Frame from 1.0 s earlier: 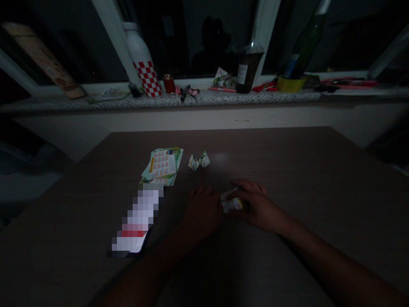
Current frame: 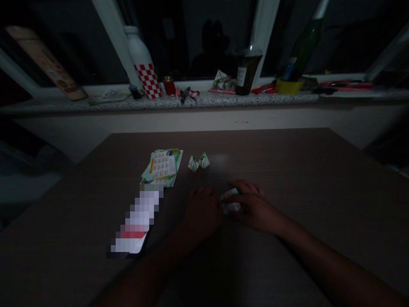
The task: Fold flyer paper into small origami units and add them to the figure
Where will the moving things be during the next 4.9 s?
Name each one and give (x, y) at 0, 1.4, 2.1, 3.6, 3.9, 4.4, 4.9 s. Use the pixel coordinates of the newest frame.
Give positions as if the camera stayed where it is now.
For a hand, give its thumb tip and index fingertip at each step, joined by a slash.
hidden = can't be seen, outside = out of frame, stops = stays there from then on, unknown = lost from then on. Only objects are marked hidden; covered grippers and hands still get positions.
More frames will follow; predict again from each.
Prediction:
left hand: (220, 202)/(218, 204) (209, 204)/(207, 200) (224, 217)/(224, 205) (226, 209)/(225, 212) (219, 205)/(219, 206) (223, 206)/(223, 198) (226, 207)/(229, 207)
right hand: (233, 215)/(222, 202) (234, 217)/(223, 202) (234, 217)/(220, 202) (232, 216)/(232, 215) (237, 211)/(236, 212) (238, 206)/(238, 206) (239, 199)/(239, 200)

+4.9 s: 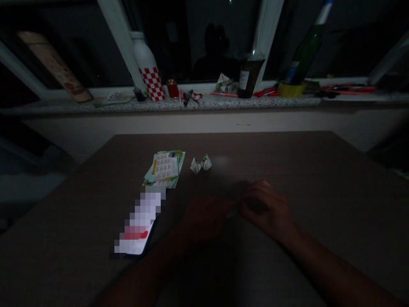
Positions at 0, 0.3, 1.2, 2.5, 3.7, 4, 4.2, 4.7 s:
folded printed flyer sheet: (233, 207) (229, 197) (234, 194) (223, 189) (235, 192) (236, 192) (238, 196) (234, 211)
left hand: (229, 209)/(232, 210) (218, 194)/(221, 194) (232, 206)/(228, 215) (225, 199)/(224, 203) (221, 199)/(214, 179) (222, 200)/(219, 183) (217, 205)/(220, 184) (225, 219)/(237, 208)
right hand: (242, 202)/(242, 203) (248, 192)/(248, 188) (235, 201)/(237, 204) (243, 193)/(244, 198) (237, 196)/(242, 209) (238, 196)/(241, 207) (239, 198)/(241, 202) (240, 203)/(234, 191)

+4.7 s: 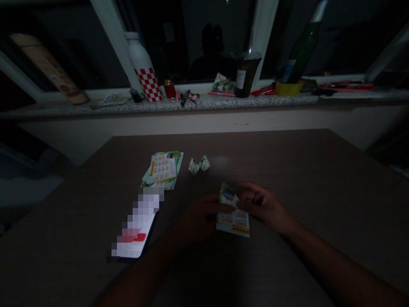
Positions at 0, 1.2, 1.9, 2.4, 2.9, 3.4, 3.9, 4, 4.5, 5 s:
folded printed flyer sheet: (233, 211) (234, 200) stops
left hand: (224, 220)/(235, 208) (223, 201)/(220, 190) (225, 200)/(227, 203) stops
right hand: (238, 204)/(232, 191) (239, 201)/(245, 211) (237, 202)/(242, 211) (236, 202)/(240, 205) stops

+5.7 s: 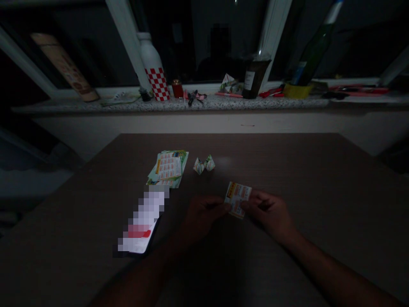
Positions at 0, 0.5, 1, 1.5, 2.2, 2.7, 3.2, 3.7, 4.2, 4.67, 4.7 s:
folded printed flyer sheet: (237, 200) (237, 197) (239, 203) (240, 206) (241, 210) (242, 212) (231, 193) (243, 209) (234, 209) (233, 205) (233, 203)
left hand: (231, 207)/(232, 216) (231, 204)/(232, 214) (232, 207)/(232, 215) (233, 209)/(233, 217) (233, 213)/(234, 220) (233, 214)/(233, 221) (225, 202)/(225, 212) (220, 206)/(231, 199) (230, 206)/(230, 201) (229, 203)/(228, 205) (228, 201)/(227, 203)
right hand: (240, 204)/(238, 201) (237, 210)/(241, 230) (244, 206)/(244, 228) (247, 204)/(250, 228) (253, 200)/(259, 226) (255, 200)/(259, 228) (253, 196)/(249, 201) (247, 200)/(246, 210) (240, 206)/(240, 211) (242, 203)/(240, 206) (242, 203)/(241, 205)

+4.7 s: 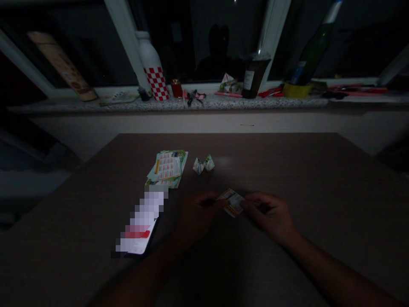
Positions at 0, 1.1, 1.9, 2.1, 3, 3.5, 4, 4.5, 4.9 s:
left hand: (228, 202)/(227, 203) (234, 206)/(229, 213) (231, 207)/(230, 201) (230, 206)/(230, 204) (214, 191)/(215, 193) (228, 199)/(224, 188) (232, 203)/(230, 198) (232, 207)/(222, 193) (220, 217)/(239, 207)
right hand: (242, 203)/(240, 205) (243, 202)/(240, 202) (240, 210)/(237, 209) (239, 212)/(237, 212) (241, 213)/(237, 211) (245, 198)/(245, 196) (241, 205)/(238, 192) (237, 211)/(233, 193) (244, 203)/(240, 183)

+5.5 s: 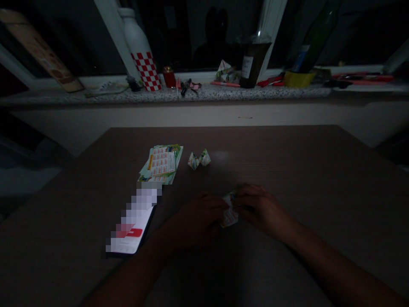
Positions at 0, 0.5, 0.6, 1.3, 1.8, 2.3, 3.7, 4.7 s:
left hand: (218, 225)/(231, 221) (224, 215)/(224, 216) (225, 211)/(223, 213) (225, 207)/(223, 208) (224, 207)/(223, 207) (225, 207)/(222, 207) (232, 213)/(221, 208) (235, 214)/(220, 207)
right hand: (236, 209)/(232, 208) (237, 217)/(229, 207) (238, 217)/(229, 206) (234, 216)/(228, 207) (237, 216)/(229, 206) stops

